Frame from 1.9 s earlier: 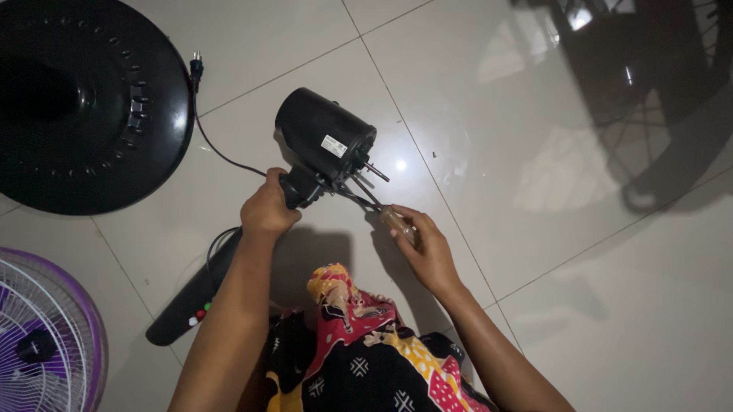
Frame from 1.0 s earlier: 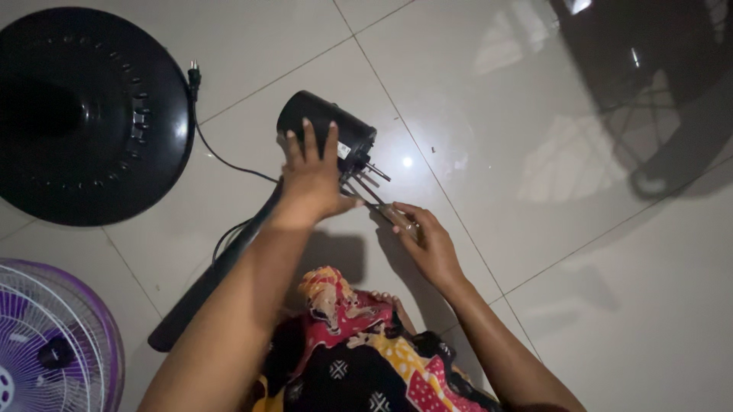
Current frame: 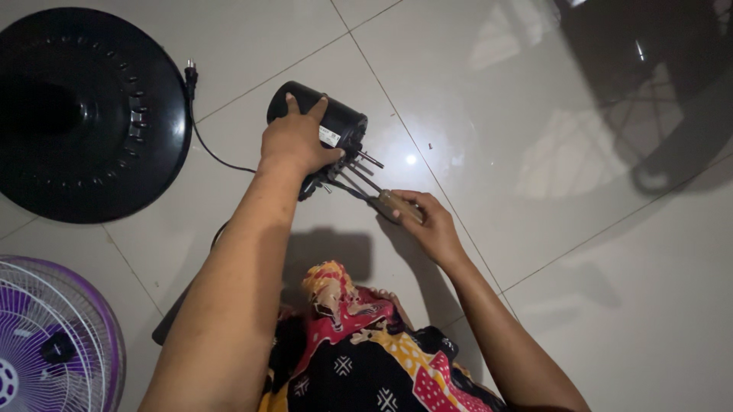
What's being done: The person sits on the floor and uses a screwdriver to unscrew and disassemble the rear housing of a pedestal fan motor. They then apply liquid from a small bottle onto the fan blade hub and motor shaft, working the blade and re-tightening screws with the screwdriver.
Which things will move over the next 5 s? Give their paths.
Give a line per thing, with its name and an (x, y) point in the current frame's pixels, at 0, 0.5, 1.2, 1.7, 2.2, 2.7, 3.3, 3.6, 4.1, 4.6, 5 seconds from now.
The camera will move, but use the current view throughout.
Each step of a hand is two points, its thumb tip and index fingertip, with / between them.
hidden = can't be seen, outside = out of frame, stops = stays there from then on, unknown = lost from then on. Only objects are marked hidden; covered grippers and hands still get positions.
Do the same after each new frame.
left hand: (337, 161)/(321, 96) (333, 159)/(318, 99) (383, 174)/(385, 178) (372, 187)/(381, 186) (379, 186)/(393, 179) (378, 189)/(384, 187) (376, 190)/(382, 188) (374, 190)/(380, 188) (371, 189)/(381, 183) (372, 180)/(382, 182) (371, 183)/(383, 175)
right hand: (396, 214)/(398, 194) (389, 214)/(391, 188) (392, 217)/(399, 187) (405, 217)/(410, 198) (405, 221)/(407, 207) (409, 220)/(404, 213) (405, 219)/(402, 214) (405, 220)/(402, 214) (421, 211)/(409, 211) (406, 219)/(408, 203) (415, 211)/(408, 208)

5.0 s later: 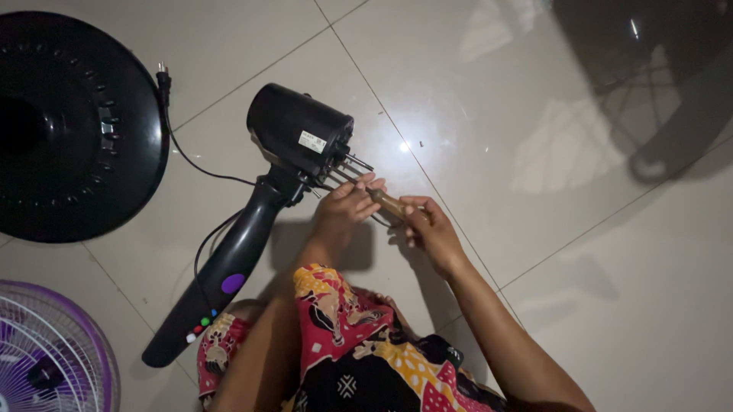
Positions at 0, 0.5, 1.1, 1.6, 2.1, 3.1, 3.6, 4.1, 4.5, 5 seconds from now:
right hand: (409, 208)/(402, 204) (431, 198)/(401, 209) (403, 240)/(401, 218) (398, 233)/(398, 214) (399, 236)/(398, 216) (413, 207)/(391, 231) (418, 203)/(404, 203) (399, 217)/(400, 200) (410, 207)/(399, 205) (413, 200)/(395, 210)

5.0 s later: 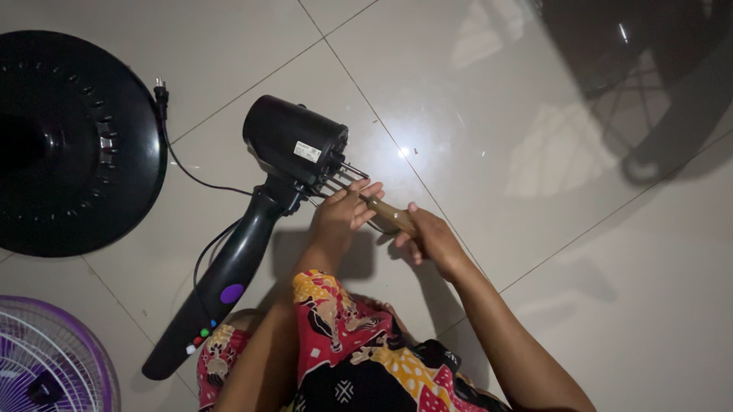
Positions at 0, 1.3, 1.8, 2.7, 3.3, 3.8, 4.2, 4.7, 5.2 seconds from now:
right hand: (410, 206)/(392, 216) (402, 209)/(389, 220) (412, 204)/(393, 212) (391, 227)/(393, 205) (391, 229)/(390, 211) (403, 214)/(397, 212) (412, 201)/(393, 208) (410, 204)/(404, 201) (393, 224)/(391, 204)

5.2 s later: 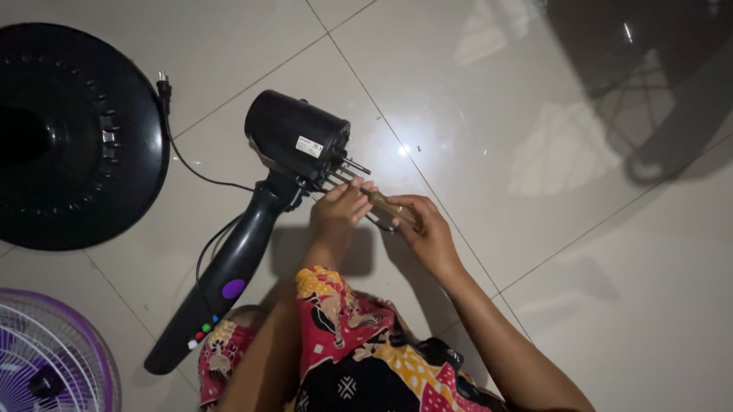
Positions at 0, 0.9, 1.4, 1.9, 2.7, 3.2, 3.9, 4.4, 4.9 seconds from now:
amber-handled screwdriver: (379, 201) (386, 219) (375, 227) (360, 235) stops
left hand: (357, 181)/(364, 181) (376, 209)/(386, 193) (342, 212)/(348, 211) (301, 197)/(307, 179) (306, 159)/(309, 140) (313, 153)/(317, 134) (311, 157)/(315, 137) (313, 159)/(316, 139) (313, 164)/(317, 138)
right hand: (395, 221)/(393, 202) (402, 240)/(400, 224) (392, 239)/(392, 221) (334, 169)/(330, 172) (336, 163)/(335, 167) (335, 164)/(336, 170) (334, 167)/(333, 173) (343, 170)/(342, 167) (334, 164)/(331, 175)

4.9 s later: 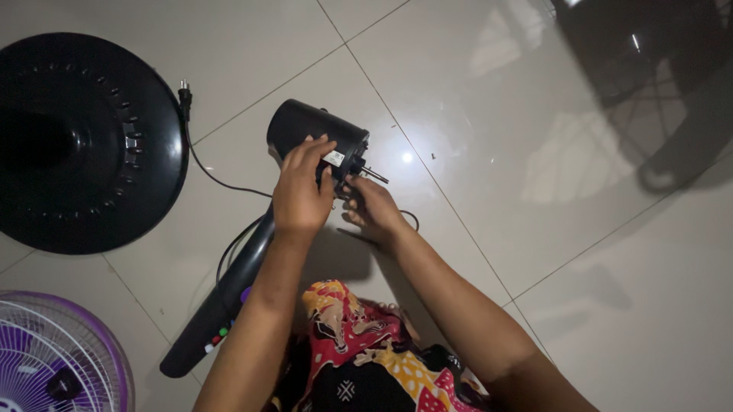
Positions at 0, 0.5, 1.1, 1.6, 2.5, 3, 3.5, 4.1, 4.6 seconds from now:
amber-handled screwdriver: (370, 240) (370, 240) (385, 246) (419, 245) (451, 224) (452, 210) (392, 165) (382, 156) (385, 155)
black fan motor with control column and cord: (301, 182) (300, 181) (300, 181) (302, 180) (350, 202) (358, 196) (353, 196) stops
left hand: (326, 170)/(330, 145) (325, 173)/(329, 144) (332, 174)/(332, 139) (344, 184)/(266, 148) (360, 193)/(346, 205) (365, 188)/(328, 152) (368, 173)/(374, 148) (370, 160)/(376, 143) (376, 162)/(377, 143)
right hand: (346, 170)/(343, 181) (347, 166)/(338, 170) (397, 263)/(395, 243) (430, 258)/(427, 256) (463, 245)/(458, 228) (463, 215)/(481, 181) (384, 183)/(383, 125) (372, 174)/(366, 121) (377, 175)/(374, 120)

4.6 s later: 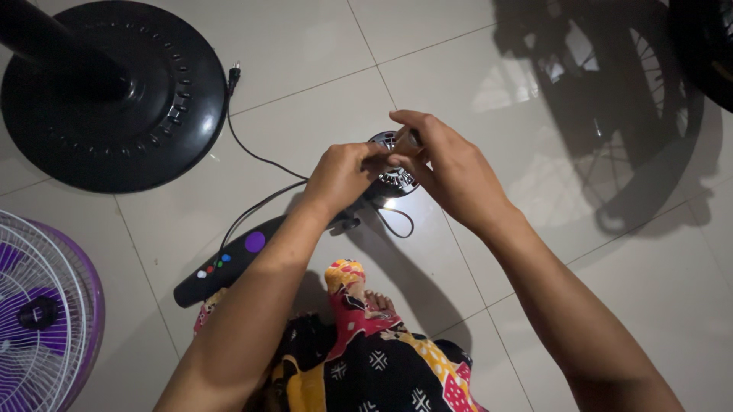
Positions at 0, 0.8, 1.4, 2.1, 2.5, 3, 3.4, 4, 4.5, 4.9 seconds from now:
amber-handled screwdriver: (402, 145) (401, 151) (400, 140) (387, 143) (399, 136) (404, 129) (405, 130) (403, 142) (401, 141) (395, 135)
left hand: (384, 165)/(388, 150) (381, 168)/(384, 155) (384, 165)/(388, 147) (370, 169)/(376, 151) (379, 168)/(383, 158) (384, 167)/(382, 155) (388, 164)/(374, 158) (382, 168)/(375, 163) (379, 167)/(370, 164) (377, 164)/(371, 158)
right hand: (391, 163)/(398, 115) (383, 167)/(386, 127) (389, 153)/(396, 105) (377, 164)/(384, 126) (390, 148)/(394, 104) (385, 147)/(404, 111) (393, 145)/(401, 112) (385, 155)/(395, 126) (384, 155)/(393, 125) (378, 159)/(398, 122)

